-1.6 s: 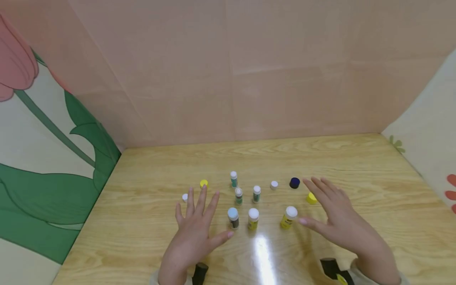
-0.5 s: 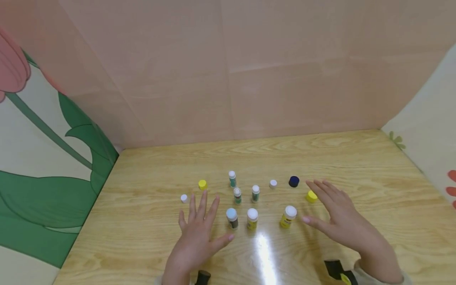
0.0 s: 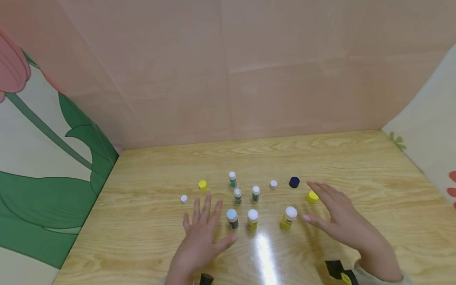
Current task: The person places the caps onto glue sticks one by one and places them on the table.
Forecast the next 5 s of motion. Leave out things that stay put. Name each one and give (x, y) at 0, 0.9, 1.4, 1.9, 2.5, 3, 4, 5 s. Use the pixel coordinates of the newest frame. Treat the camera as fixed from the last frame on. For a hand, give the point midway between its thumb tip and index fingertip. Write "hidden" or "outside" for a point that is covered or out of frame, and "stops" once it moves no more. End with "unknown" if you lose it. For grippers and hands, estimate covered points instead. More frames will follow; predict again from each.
right hand: (317, 199) (318, 198) (318, 196) (317, 195) (316, 192) (316, 190) (312, 186) (310, 185)

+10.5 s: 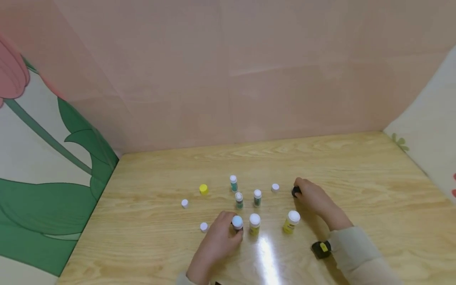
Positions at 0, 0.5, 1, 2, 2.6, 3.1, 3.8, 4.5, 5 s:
dark blue cap: (296, 192) (296, 191) (297, 189) (300, 189) (298, 187) (296, 187) (289, 193) (280, 202) (277, 205)
right hand: (308, 192) (307, 192) (307, 189) (312, 189) (311, 187) (309, 188) (303, 193) (295, 202) (291, 206)

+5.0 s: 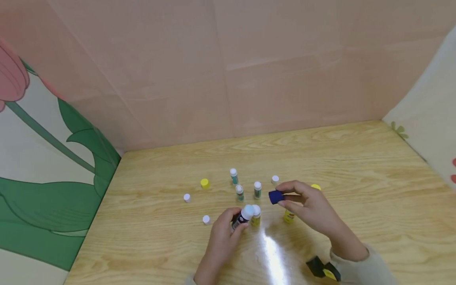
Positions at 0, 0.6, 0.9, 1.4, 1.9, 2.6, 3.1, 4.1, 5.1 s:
dark blue cap: (276, 196) (272, 203) (270, 206) (267, 211) (264, 212) (263, 214) (262, 216) stops
right hand: (290, 197) (286, 203) (284, 205) (279, 211) (278, 213) (276, 215) (275, 217) stops

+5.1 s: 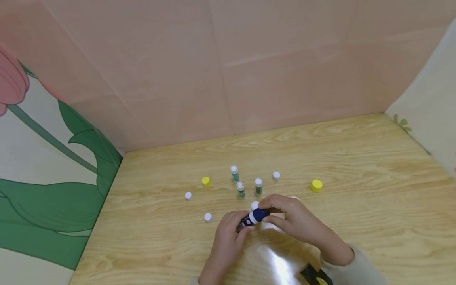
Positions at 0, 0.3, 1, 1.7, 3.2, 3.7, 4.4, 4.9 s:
dark blue cap: (261, 215) (261, 214) (259, 216) (258, 216) (256, 214) (258, 212) (249, 208) (244, 206)
left hand: (264, 220) (264, 220) (265, 220) (265, 220) (264, 218) (265, 218) (258, 216) (254, 215)
right hand: (272, 215) (273, 216) (270, 218) (270, 217) (269, 214) (269, 212) (276, 208) (288, 201)

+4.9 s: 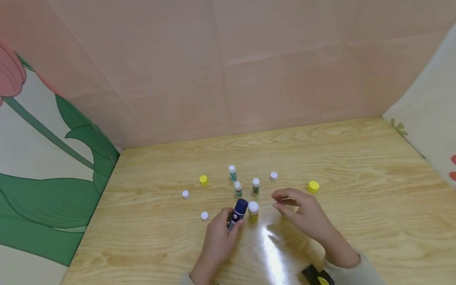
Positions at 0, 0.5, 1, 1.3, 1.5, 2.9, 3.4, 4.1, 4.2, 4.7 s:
dark blue cap: (242, 206) (237, 205) (235, 203) (234, 202) (235, 203) (233, 201) (231, 197) stops
left hand: (251, 214) (247, 213) (247, 212) (246, 212) (246, 213) (245, 212) (243, 207) (241, 202) stops
right hand: (285, 202) (300, 193) (307, 190) (311, 189) (312, 189) (319, 189) stops

